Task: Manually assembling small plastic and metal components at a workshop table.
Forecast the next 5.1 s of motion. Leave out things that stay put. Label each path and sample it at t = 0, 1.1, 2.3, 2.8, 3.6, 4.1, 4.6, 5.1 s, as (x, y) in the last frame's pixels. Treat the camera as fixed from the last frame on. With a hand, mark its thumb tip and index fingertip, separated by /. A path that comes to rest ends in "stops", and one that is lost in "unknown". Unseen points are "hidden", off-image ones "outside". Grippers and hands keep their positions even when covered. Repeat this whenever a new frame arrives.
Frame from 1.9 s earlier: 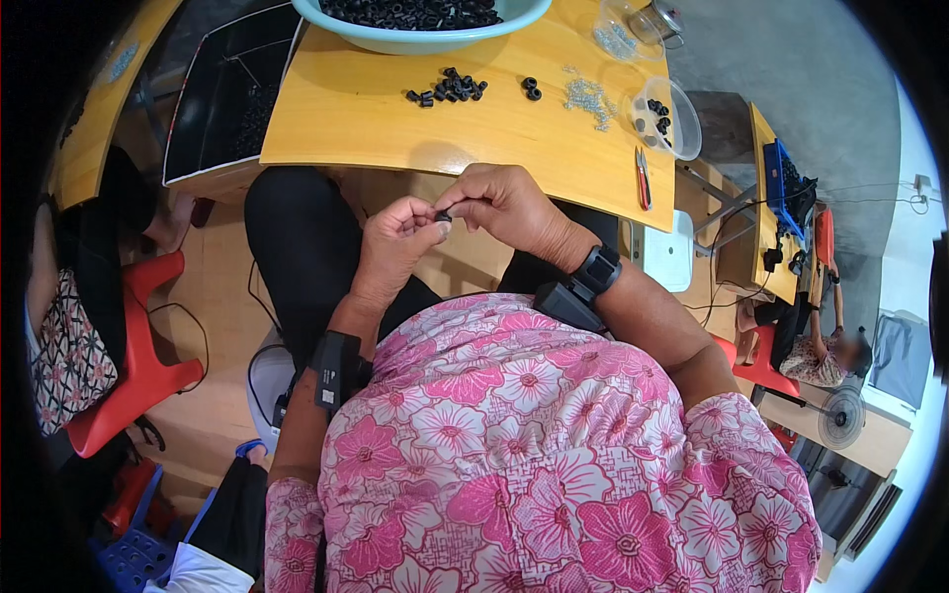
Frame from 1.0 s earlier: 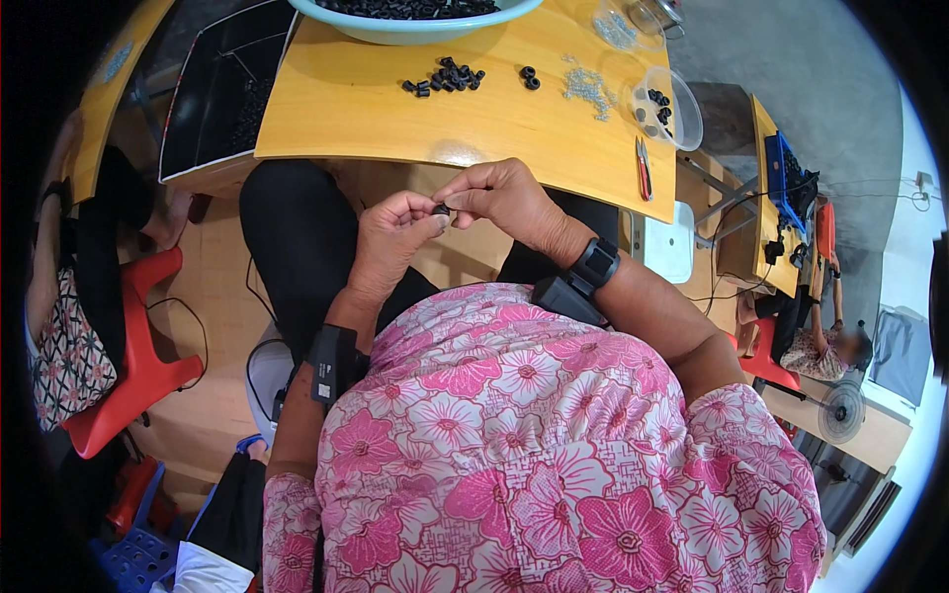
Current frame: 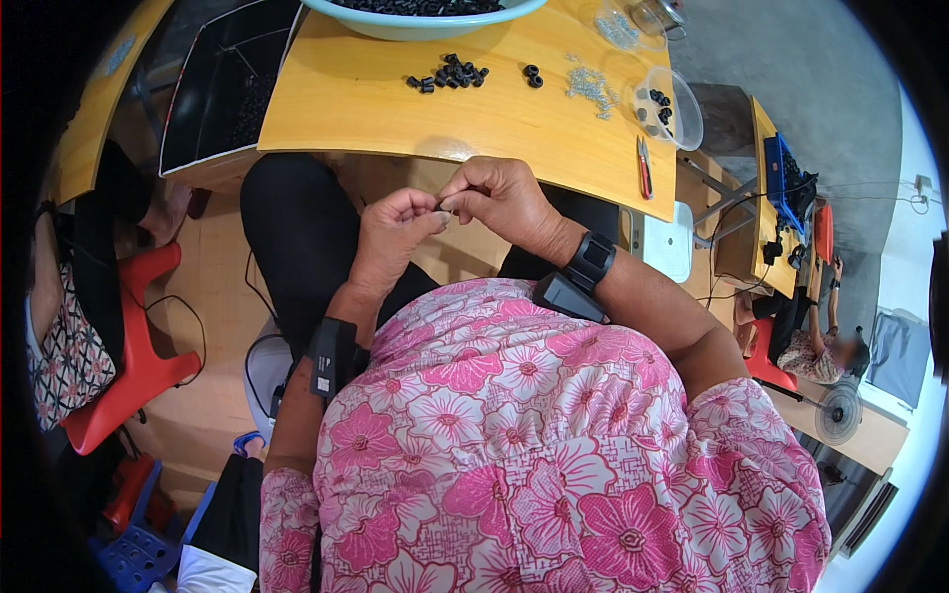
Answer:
left hand: (440, 219)/(439, 212) (442, 226)/(444, 211) (453, 224)/(448, 178) (450, 219)/(447, 180) (454, 224)/(452, 183) (451, 226)/(449, 185) (429, 203)/(442, 186) (447, 218)/(448, 188)
right hand: (452, 200)/(447, 202) (459, 200)/(456, 211) (450, 216)/(445, 202) stops

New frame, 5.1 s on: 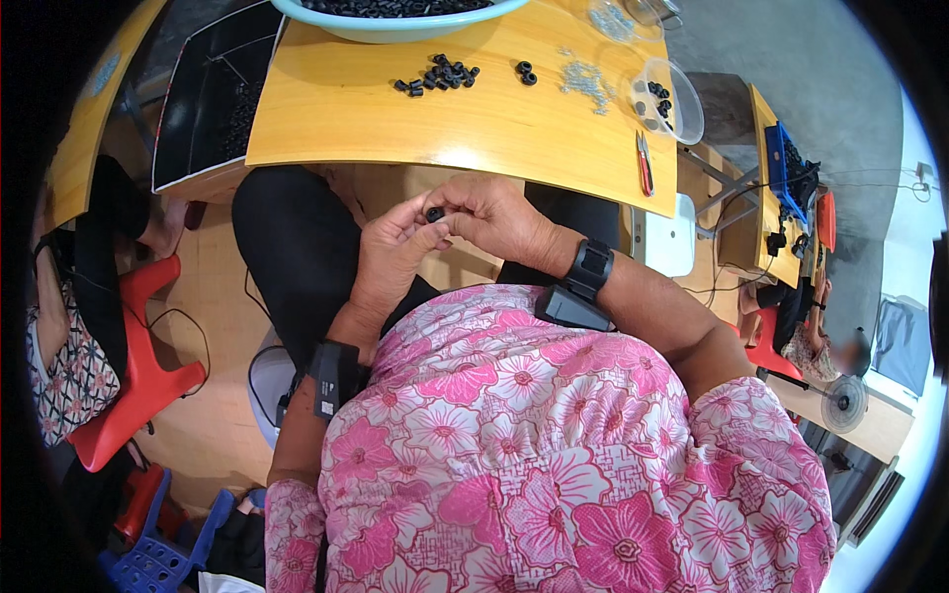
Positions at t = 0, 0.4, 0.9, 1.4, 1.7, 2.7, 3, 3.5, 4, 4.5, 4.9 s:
black plastic ring cap: (434, 213) (439, 204) (667, 89) hidden hidden hidden hidden hidden hidden hidden hidden
black plastic ring cap: (528, 79) (528, 79) (528, 79) (528, 79) (530, 79) (438, 201) (432, 206) stops
left hand: (443, 225)/(443, 192) (440, 212)/(445, 189) (430, 212)/(432, 189) (430, 214)/(434, 193) (431, 214)/(437, 189) (436, 213)/(437, 188) (433, 218)/(432, 202) stops
right hand: (443, 226)/(436, 213) (447, 218)/(439, 202) (668, 100)/(673, 99) (557, 96)/(564, 85) (521, 91)/(536, 85) (449, 193)/(447, 210) (442, 200)/(445, 213) (477, 96)/(479, 87) (476, 95)/(481, 84) (576, 112)/(579, 102) (574, 96)/(575, 88)

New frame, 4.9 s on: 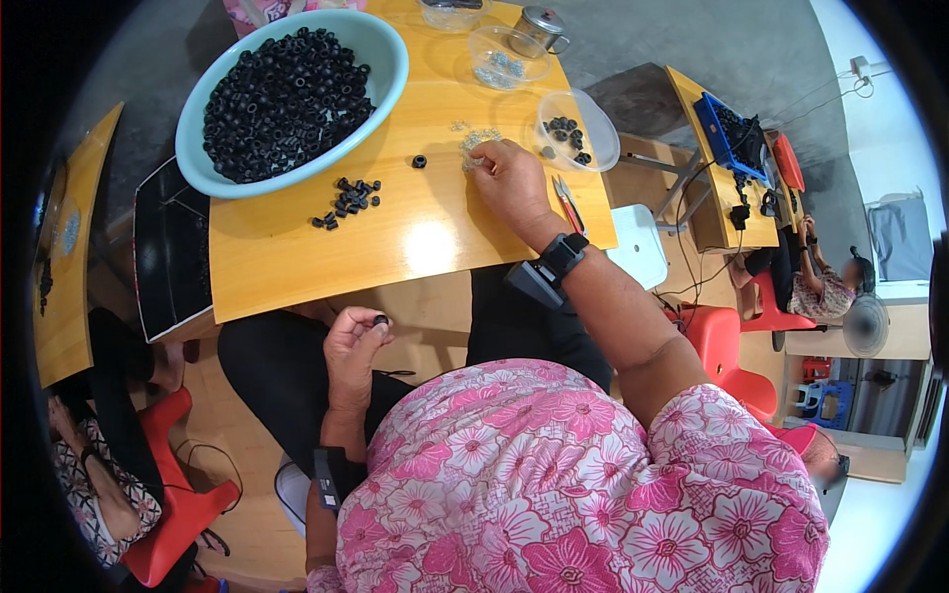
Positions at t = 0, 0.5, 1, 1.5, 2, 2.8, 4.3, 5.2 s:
small tangled metal springs: hidden hidden (454, 177) (449, 182) (449, 184) (441, 190) (402, 268) (385, 316)
right hand: (479, 167)/(478, 158) (476, 169)/(473, 167) (469, 177)/(469, 174) (467, 178)/(462, 174) (465, 180)/(457, 177) (453, 182)/(451, 179) (416, 267)/(413, 261) (394, 321)/(386, 313)

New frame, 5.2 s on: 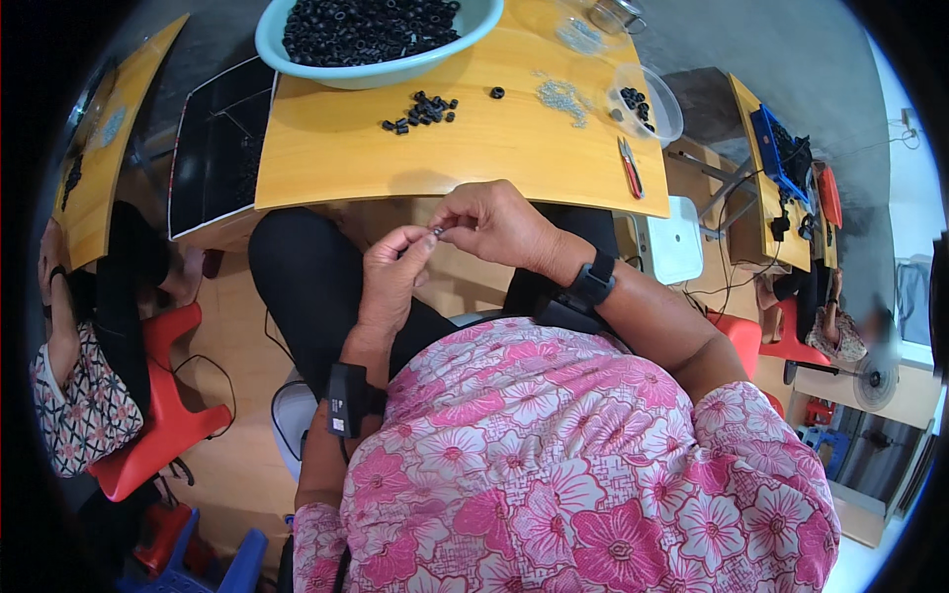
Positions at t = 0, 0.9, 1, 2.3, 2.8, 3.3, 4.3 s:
left hand: (430, 240)/(435, 237) (431, 247)/(435, 242) (432, 247)/(434, 243) (427, 232)/(434, 235) (417, 225)/(428, 241) (413, 224)/(422, 245) (438, 245)/(444, 256)

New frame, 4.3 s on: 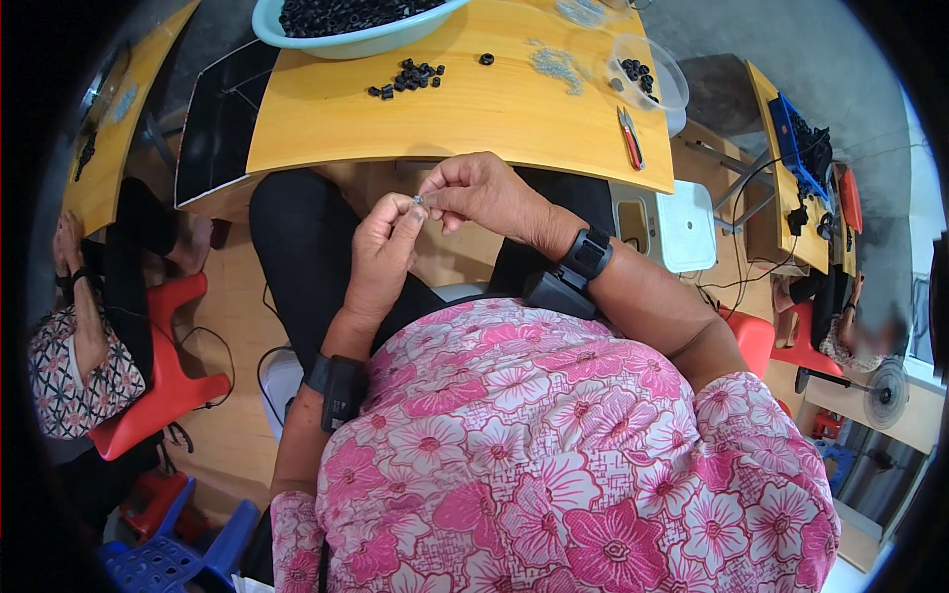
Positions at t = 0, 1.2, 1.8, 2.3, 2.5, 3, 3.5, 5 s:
black plastic ring cap: hidden hidden hidden hidden (381, 230) (373, 206) (385, 154) (411, 144)
small tangled metal springs: (418, 200) (418, 211) (420, 213) (419, 211) (416, 209) (418, 185) (436, 136) (446, 119)
left hand: (417, 209)/(424, 221) (414, 217)/(420, 224) (407, 213)/(423, 222) (410, 216)/(415, 217) (414, 218)/(414, 215) (411, 192)/(408, 188) (429, 150)/(423, 137) (447, 130)/(449, 127)
right hand: (429, 199)/(424, 204) (430, 212)/(429, 217) (434, 209)/(433, 204) (429, 207)/(430, 205) (428, 204)/(429, 202) (427, 184)/(424, 190) (444, 138)/(439, 143) (462, 119)/(464, 115)

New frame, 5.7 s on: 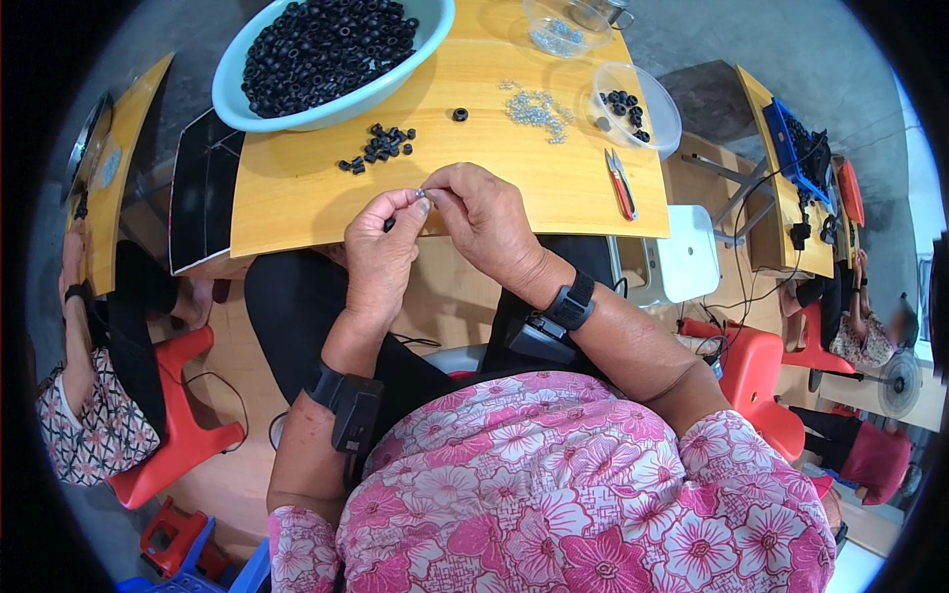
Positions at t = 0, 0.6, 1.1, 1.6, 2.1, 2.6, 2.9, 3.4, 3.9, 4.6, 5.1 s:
small tangled metal springs: (421, 193) (423, 189) (430, 191) (438, 179) (433, 179) (436, 180) (435, 180) stops
left hand: (423, 203)/(426, 197) (418, 199)/(424, 195) (419, 200)/(427, 197) (427, 186)/(434, 184) (427, 184)/(431, 183) (428, 186)/(431, 183) (427, 185)/(432, 184) (423, 179)/(428, 186) stops
right hand: (436, 197)/(437, 189) (436, 192)/(433, 188) (437, 195)/(430, 194) (446, 186)/(443, 175) (446, 186)/(441, 174) (449, 178)/(443, 179) (447, 180)/(444, 181) (444, 179)/(439, 183) (448, 178)/(444, 178) (446, 173)/(444, 170) (444, 172)/(442, 179)

